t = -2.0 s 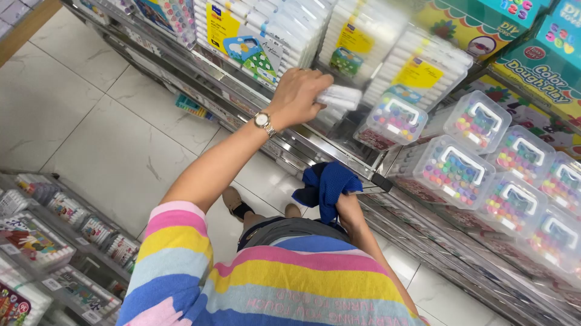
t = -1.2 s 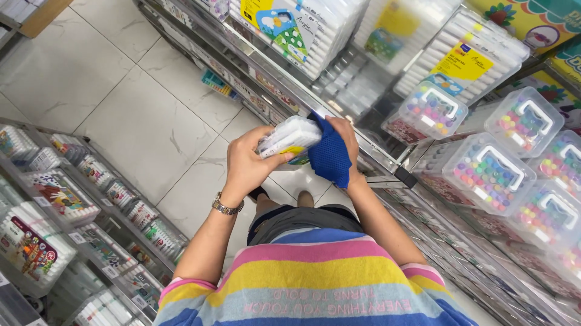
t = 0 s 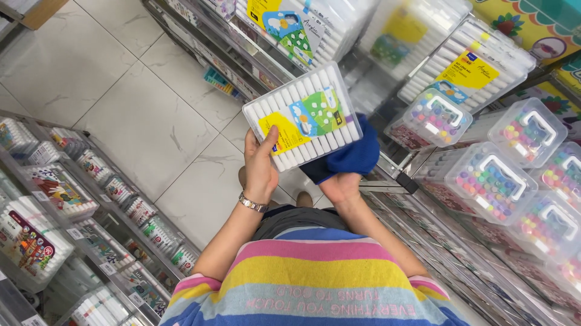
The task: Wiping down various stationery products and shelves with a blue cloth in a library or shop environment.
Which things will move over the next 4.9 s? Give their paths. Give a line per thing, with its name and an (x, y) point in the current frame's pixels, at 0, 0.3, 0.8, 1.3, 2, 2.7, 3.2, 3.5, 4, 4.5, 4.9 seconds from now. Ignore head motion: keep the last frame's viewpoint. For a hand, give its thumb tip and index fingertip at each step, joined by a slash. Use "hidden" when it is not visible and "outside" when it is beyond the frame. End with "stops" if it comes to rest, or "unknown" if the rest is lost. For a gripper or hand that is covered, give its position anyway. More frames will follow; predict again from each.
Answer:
blue cloth: (354, 154) (334, 158) (352, 158) (354, 168) (308, 155) (223, 114) (209, 99) (232, 92) (229, 65) (228, 68) (166, 23)
marker case with yellow and green landscape label: (302, 118) (328, 110) (385, 87) (388, 63) (378, 60) stops
marker case with yellow and blue portrait label: hidden hidden hidden hidden hidden outside outside outside outside (175, 11) (156, 51)
left hand: (274, 131)/(269, 121) (314, 143)/(293, 126) (372, 93)/(388, 67) (390, 46)/(420, 31) (247, 71)/(237, 37) (211, 246)/(211, 246) (166, 95)/(152, 81) outside outside (119, 7)/outside (101, 41)/(100, 43)
right hand: (345, 140)/(323, 126) (327, 139)/(317, 131) (352, 154)/(346, 145) (358, 166)/(354, 161) (309, 148)/(305, 149) (221, 107)/(222, 111) (207, 92)/(208, 93) (232, 81)/(230, 84) (229, 53)/(226, 58) (226, 59)/(225, 64) (148, 33)/(151, 3)

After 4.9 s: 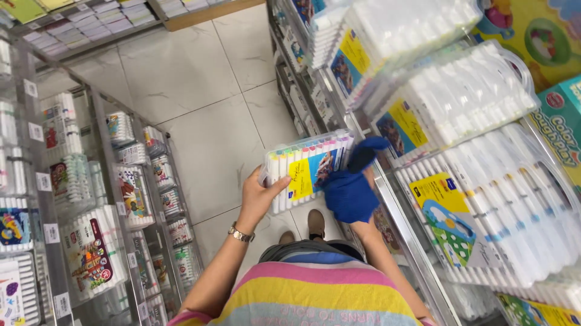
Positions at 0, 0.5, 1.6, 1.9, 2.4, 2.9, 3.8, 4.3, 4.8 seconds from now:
blue cloth: (352, 187) (306, 153) (299, 192) (293, 124) (346, 152) (337, 212) (355, 195) (348, 187) (334, 188)
marker case with yellow and blue portrait label: (309, 171) (287, 187) (259, 179) (304, 180) (299, 184) (340, 173) (395, 147) (391, 136) (391, 136)
left hand: (288, 179)/(281, 171) (268, 195)/(263, 187) (231, 210)/(229, 203) (255, 211)/(264, 201) (255, 204)/(258, 194) (315, 198)/(333, 171) (401, 123)/(406, 125) (396, 130)/(428, 90) (355, 144)/(352, 98)
right hand: (331, 187)/(345, 163) (290, 163)/(300, 127) (293, 176)/(276, 168) (312, 168)/(285, 161) (348, 171)/(328, 160) (348, 182)/(327, 176) (369, 182)/(351, 174) (357, 171)/(339, 167) (335, 168)/(320, 173)

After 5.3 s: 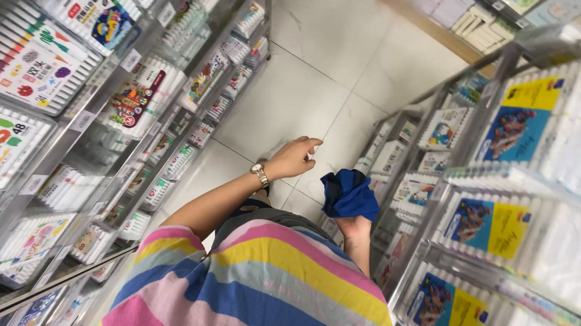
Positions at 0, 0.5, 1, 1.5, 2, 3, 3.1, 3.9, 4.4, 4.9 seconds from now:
blue cloth: (350, 195) (301, 124) (307, 123) (311, 64) outside outside outside (309, 32) (318, 42) (318, 44)
marker case with rainbow cartoon label: hidden outside outside (217, 29) (260, 19) outside outside outside outside outside
left hand: (310, 160)/(321, 137) (167, 1)/(186, 11) outside (219, 72)/(214, 65) (267, 55)/(261, 41) (273, 27)/(279, 25) (276, 28)/(280, 24) outside outside outside
right hand: (364, 188)/(355, 177) (315, 111)/(299, 103) (315, 109)/(307, 109) (306, 71)/(306, 63) (259, 27)/outside outside outside (316, 14)/(300, 16) (324, 26)/(315, 31) (324, 28)/(315, 33)

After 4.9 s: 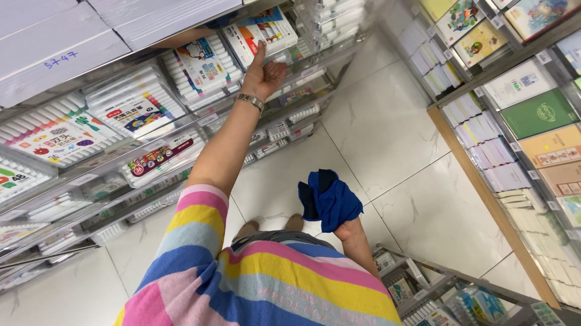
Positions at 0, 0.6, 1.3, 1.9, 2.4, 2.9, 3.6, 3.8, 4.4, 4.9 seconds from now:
blue cloth: (330, 199) (345, 202) (343, 164) (300, 174) (298, 185) (387, 190) (381, 186) (393, 180) (395, 132) (401, 108)
white Deli marker box with painting: (261, 34) (266, 43) (311, 135) (330, 138) (332, 147) (357, 162) (305, 109) (277, 57) (269, 32) (265, 41)
left hand: (261, 44)/(276, 60) (271, 62)/(275, 60) (293, 188)/(292, 176) (297, 196)/(297, 186) (302, 202)/(300, 193) (330, 199)/(331, 186) (298, 150)/(302, 140) (278, 94)/(280, 85) (250, 40)/(259, 37) (337, 19)/(323, 18)
right hand: (341, 189)/(332, 188) (356, 192)/(346, 186) (348, 161)/(345, 137) (307, 174)/(312, 171) (298, 195)/(303, 184) (395, 169)/(377, 157) (405, 176)/(388, 161) (401, 167)/(386, 153) (415, 128)/(403, 114) (416, 123)/(404, 105)

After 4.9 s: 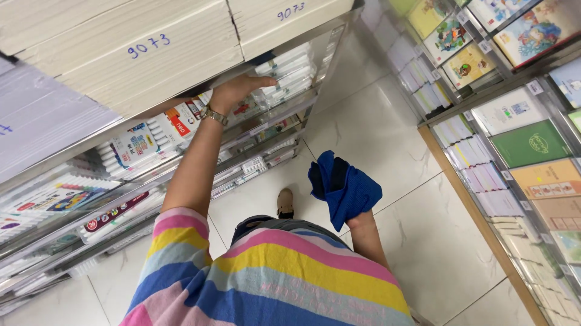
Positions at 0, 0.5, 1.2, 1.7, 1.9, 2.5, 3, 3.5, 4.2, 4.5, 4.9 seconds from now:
blue cloth: (344, 188) (349, 189) (323, 113) (381, 171) (390, 157) (391, 122) (355, 145) (375, 152) (373, 164) (370, 169) (369, 172)
small clear marker case with handle and scooter label: (241, 101) (247, 101) (333, 146) (332, 146) (336, 151) (355, 141) (340, 166) (319, 154) hidden hidden hidden
left hand: (276, 86)/(267, 78) (276, 84)/(263, 74) (318, 184)/(298, 129) (321, 185)/(277, 120) (328, 184)/(332, 157) (342, 176)/(340, 142) (334, 190)/(336, 172) (308, 180)/(306, 161) (243, 68)/(237, 57) (244, 74)/(234, 62) (247, 68)/(237, 61)
right hand: (357, 210)/(350, 182) (357, 181)/(353, 179) (359, 136)/(337, 122) (371, 145)/(367, 129) (376, 143)/(381, 121) (352, 141)/(366, 120) (350, 147)/(352, 138) (378, 142)/(371, 138) (388, 157)/(381, 153) (385, 161)/(378, 158) (383, 167)/(376, 165)

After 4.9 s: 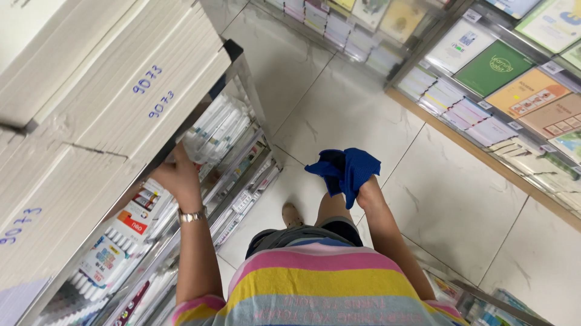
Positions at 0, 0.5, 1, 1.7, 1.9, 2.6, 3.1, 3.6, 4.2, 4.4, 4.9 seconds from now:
blue cloth: (345, 172) (353, 147) (411, 100) (405, 69) (385, 56) outside outside outside outside outside outside
small yellow box: hidden hidden hidden (161, 48) (161, 48) (140, 47) (158, 25) outside outside outside outside
left hand: (176, 138)/(164, 136) (306, 152)/(293, 127) (363, 108)/(354, 87) (373, 87)/(367, 79) (360, 65)/(353, 58) (139, 53)/(144, 48) (178, 26)/(176, 34) outside outside outside outside
right hand: (356, 162)/(350, 161) (362, 137)/(355, 138) (423, 88)/(413, 89) (404, 53)/(393, 61) (386, 40)/(374, 49) outside outside outside outside outside outside

